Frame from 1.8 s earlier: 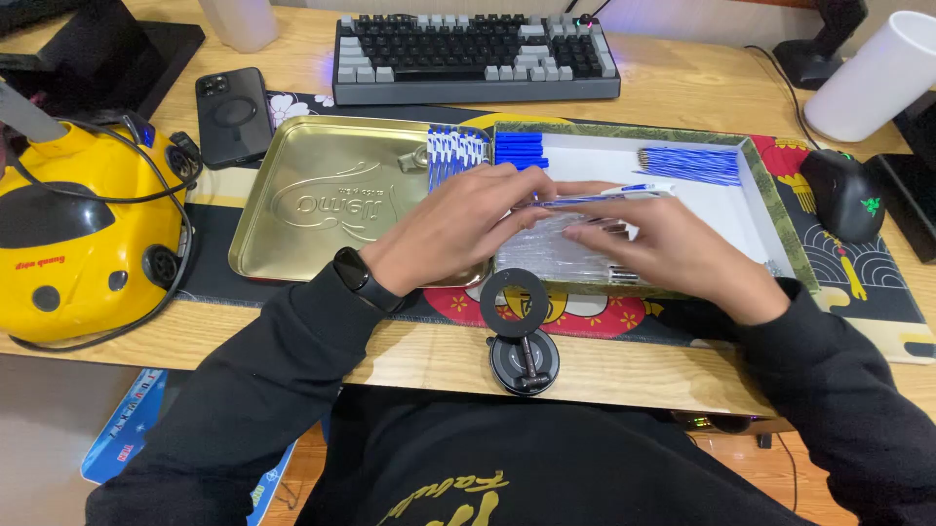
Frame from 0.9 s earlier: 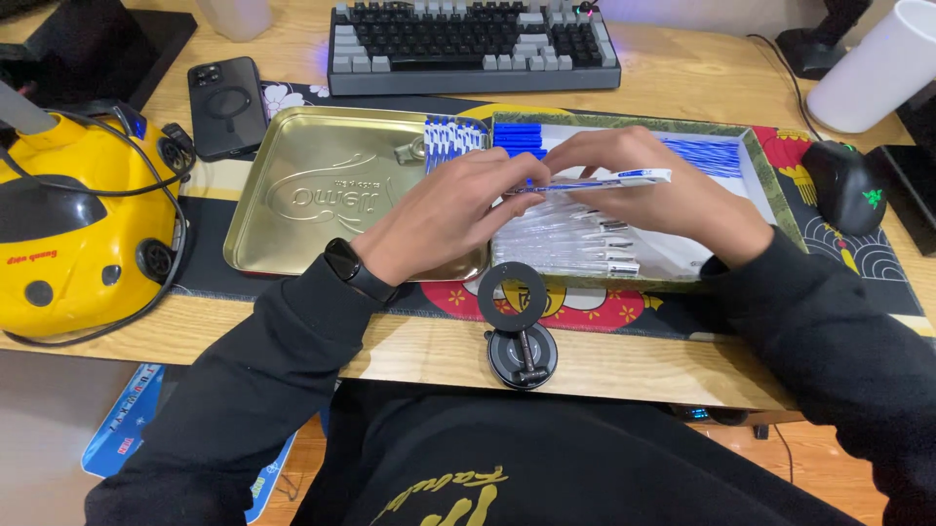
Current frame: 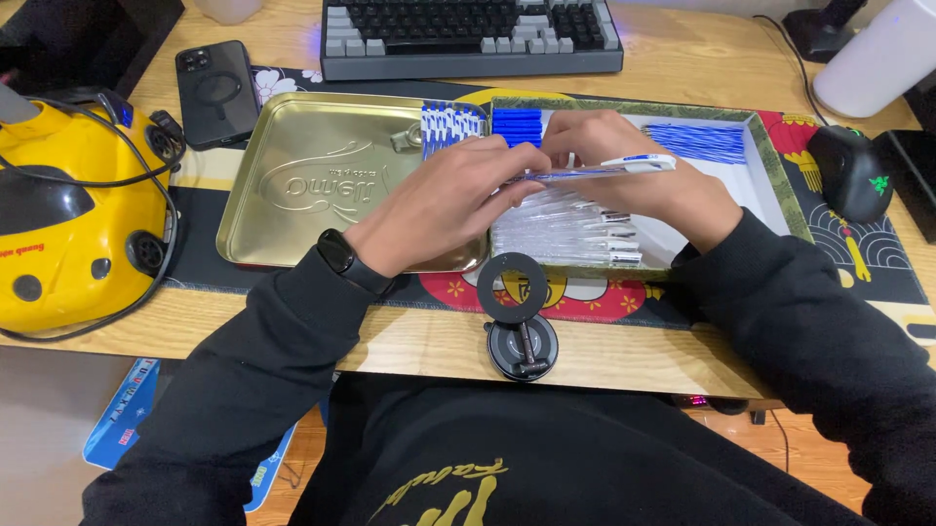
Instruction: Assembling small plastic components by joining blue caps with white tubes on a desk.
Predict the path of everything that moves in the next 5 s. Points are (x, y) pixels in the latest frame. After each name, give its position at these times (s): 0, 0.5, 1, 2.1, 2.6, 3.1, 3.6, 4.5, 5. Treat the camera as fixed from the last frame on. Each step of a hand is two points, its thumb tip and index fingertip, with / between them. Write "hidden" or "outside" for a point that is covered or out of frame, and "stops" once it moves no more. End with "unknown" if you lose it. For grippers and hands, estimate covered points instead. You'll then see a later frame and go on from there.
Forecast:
clear pen barrel with white clip: (597, 169) (587, 168) (584, 141) (539, 158) (531, 158) (523, 158) (527, 156) (509, 170) (504, 171)
blue plastic pen cap: hidden (570, 111) (591, 132) (586, 151) (597, 139) (598, 136) (594, 141) (582, 162) (571, 159)
left hand: (536, 187)/(546, 180) (535, 187)/(537, 176) (530, 175)/(532, 164) (531, 175)/(556, 133) (526, 166)/(571, 110) (529, 172)/(559, 140) (525, 167)/(560, 140) (535, 174)/(540, 162) (539, 179)/(548, 155)
right hand: (548, 176)/(552, 179) (588, 133)/(579, 117) (633, 131)/(600, 124) (563, 172)/(556, 150) (585, 147)/(569, 135) (588, 142)/(585, 137) (579, 153)/(577, 142) (561, 167)/(553, 175) (585, 138)/(580, 196)

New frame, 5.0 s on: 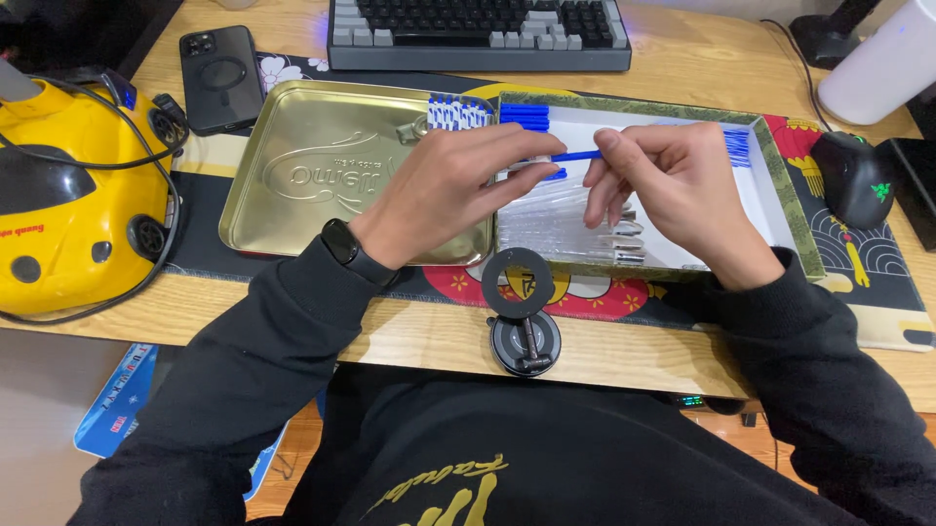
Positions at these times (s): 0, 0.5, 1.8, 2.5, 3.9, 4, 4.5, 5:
clear pen barrel with white clip: (515, 164) (517, 173) (526, 177) (527, 148) (407, 73) (392, 82) (414, 133) (432, 138)
blue plastic pen cap: (582, 155) (576, 168) (579, 178) (608, 142) (423, 42) (409, 56) (423, 101) hidden
left hand: (550, 174)/(560, 150) (551, 183)/(562, 159) (562, 192)/(571, 159) (546, 163)/(553, 138) (381, 122)/(409, 86) (355, 116)/(377, 115) (402, 139)/(388, 154) (435, 123)/(410, 160)
right hand: (597, 133)/(589, 192) (579, 154)/(577, 206) (555, 175)/(553, 221) (644, 140)/(575, 139) (606, 149)/(593, 174) (609, 154)/(592, 176) (601, 158)/(590, 182) (605, 159)/(596, 184)

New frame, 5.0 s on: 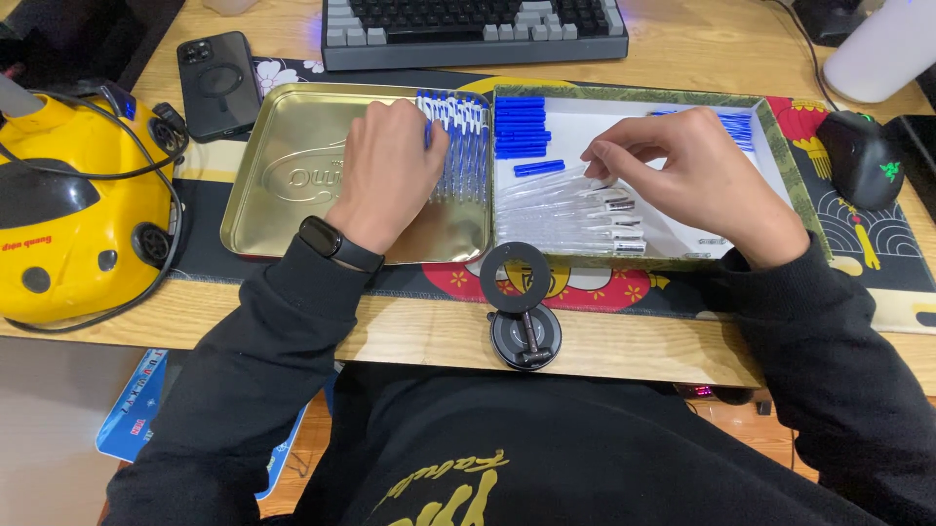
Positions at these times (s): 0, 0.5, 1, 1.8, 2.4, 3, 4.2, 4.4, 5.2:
clear pen barrel with white clip: (553, 180) (553, 180) (553, 180) (553, 180) (553, 180) (565, 163) (577, 125) (579, 124) (572, 128)
left hand: (429, 120)/(406, 158) (443, 132)/(416, 162) (444, 130)/(411, 153) (450, 121)/(409, 164) (464, 117)/(460, 117) (472, 123)/(482, 111) (531, 150)/(540, 130) stops
right hand: (599, 149)/(592, 174) (620, 137)/(617, 158) (637, 141)/(633, 151) (637, 169)/(628, 165) (625, 166)/(610, 161) (619, 146)/(610, 137) (671, 158)/(665, 143) (750, 187)/(728, 171) (741, 250)/(738, 252)

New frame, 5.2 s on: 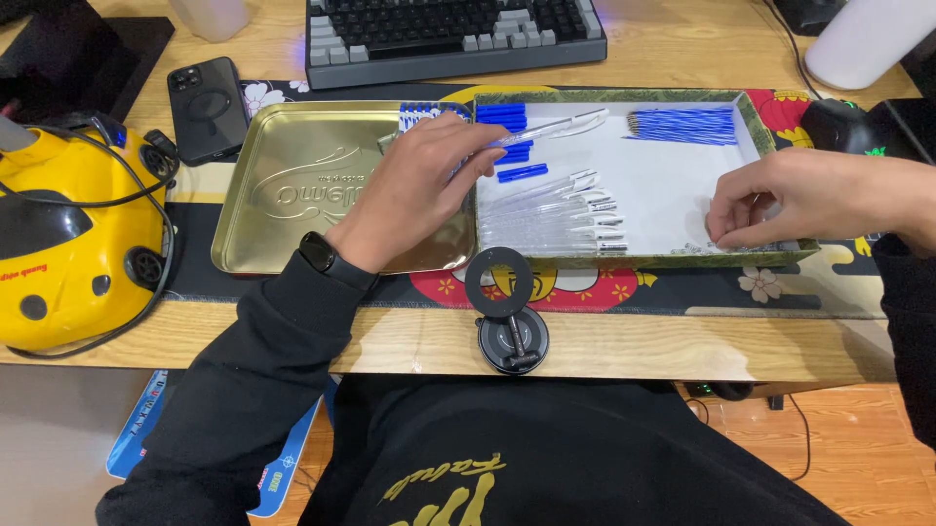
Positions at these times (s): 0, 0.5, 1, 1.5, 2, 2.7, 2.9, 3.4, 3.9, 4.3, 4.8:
small metal spring: (715, 241) (687, 167) (604, 120) hidden hidden hidden hidden hidden hidden hidden hidden
thin blue ink refill: (676, 140) (676, 140) hidden hidden hidden hidden hidden (670, 143) (672, 153) (678, 157) (684, 184)
right hand: (726, 244)/(723, 245) (697, 180)/(695, 173) (621, 120)/(614, 115) (616, 119)/(611, 119) (619, 116)/(609, 114) (592, 142)/(587, 130) (584, 160)/(581, 129) (655, 159)/(652, 148) (655, 162)/(652, 160) (678, 158)/(679, 161) (684, 173)/(682, 172)

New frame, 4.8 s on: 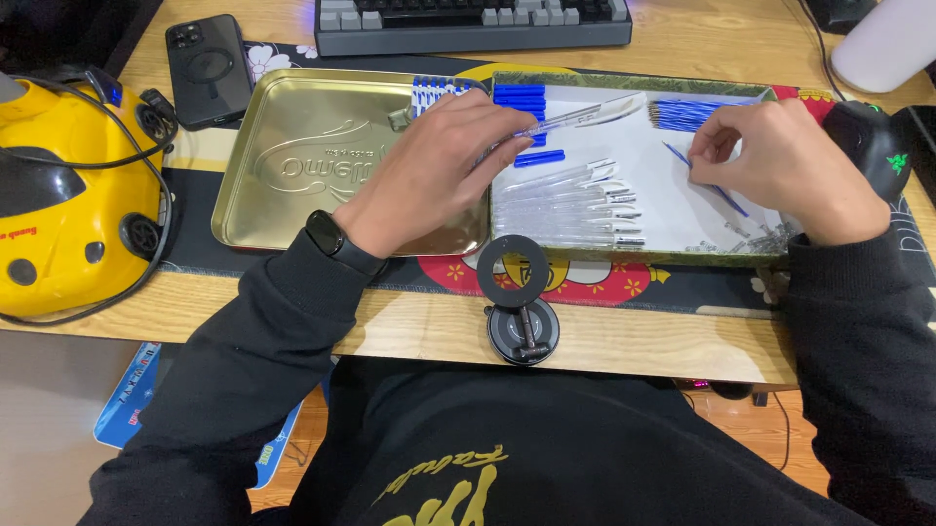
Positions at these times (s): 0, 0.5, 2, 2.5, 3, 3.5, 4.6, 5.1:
clear pen barrel with white clip: (573, 118) (572, 116) (576, 130) (578, 138) (575, 136) (570, 130) (564, 117) (557, 105)
thin blue ink refill: (705, 178) (697, 185) (770, 101) (578, 138) (563, 139) (558, 133) (549, 122) (542, 112)
blue plastic pen cap: hidden hidden hidden hidden hidden (538, 157) (647, 83) (663, 76)
right hand: (706, 167)/(704, 166) (692, 186)/(687, 179) (715, 105)/(690, 115) (590, 152)/(582, 150) (550, 168)/(561, 168) (540, 172)/(543, 163) (638, 89)/(622, 82) (692, 42)/(646, 75)

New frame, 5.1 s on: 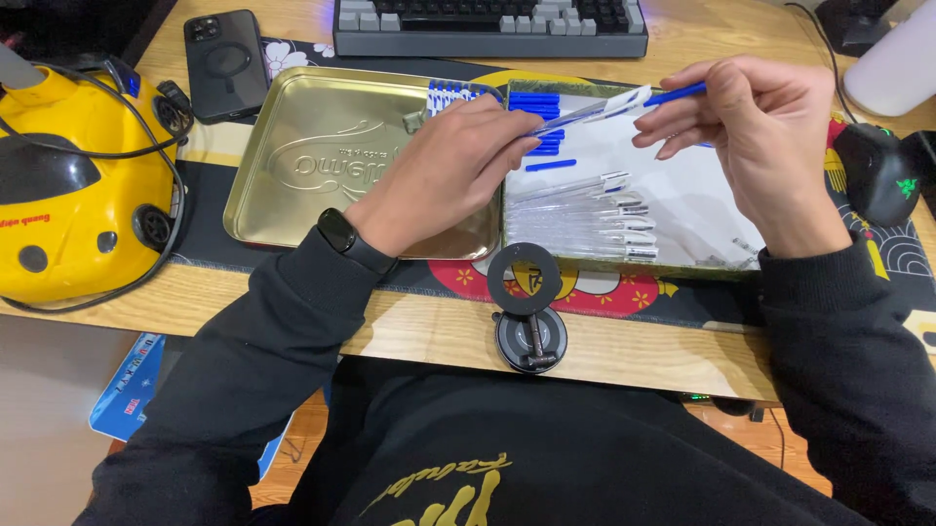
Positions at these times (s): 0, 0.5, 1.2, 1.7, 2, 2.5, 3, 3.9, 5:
clear pen barrel with white clip: (579, 115) (577, 114) (579, 112) (579, 123) (580, 123) (586, 127) (584, 136) (594, 140) (622, 139)
thin blue ink refill: (563, 121) (564, 118) (563, 118) (563, 126) (564, 125) (568, 130) (560, 137) (569, 142) (593, 144)
blue plastic pen cap: (684, 92) (683, 86) (695, 83) (687, 101) (678, 106) (676, 114) (615, 134) (628, 135) (660, 132)
left hand: (534, 147)/(540, 131) (533, 144)/(539, 131) (533, 142)/(538, 131) (534, 144)/(539, 134) (534, 145)/(544, 130) (537, 144)/(550, 127) (540, 151)/(552, 133) (545, 159)/(559, 143) (558, 165)/(565, 148)
right hand: (717, 60)/(667, 90) (693, 70)/(664, 78) (676, 87)/(674, 80) (663, 98)/(658, 112) (657, 101)/(650, 119) (710, 101)/(616, 114) (654, 129)/(625, 123) (667, 121)/(596, 131) (595, 146)/(585, 141)

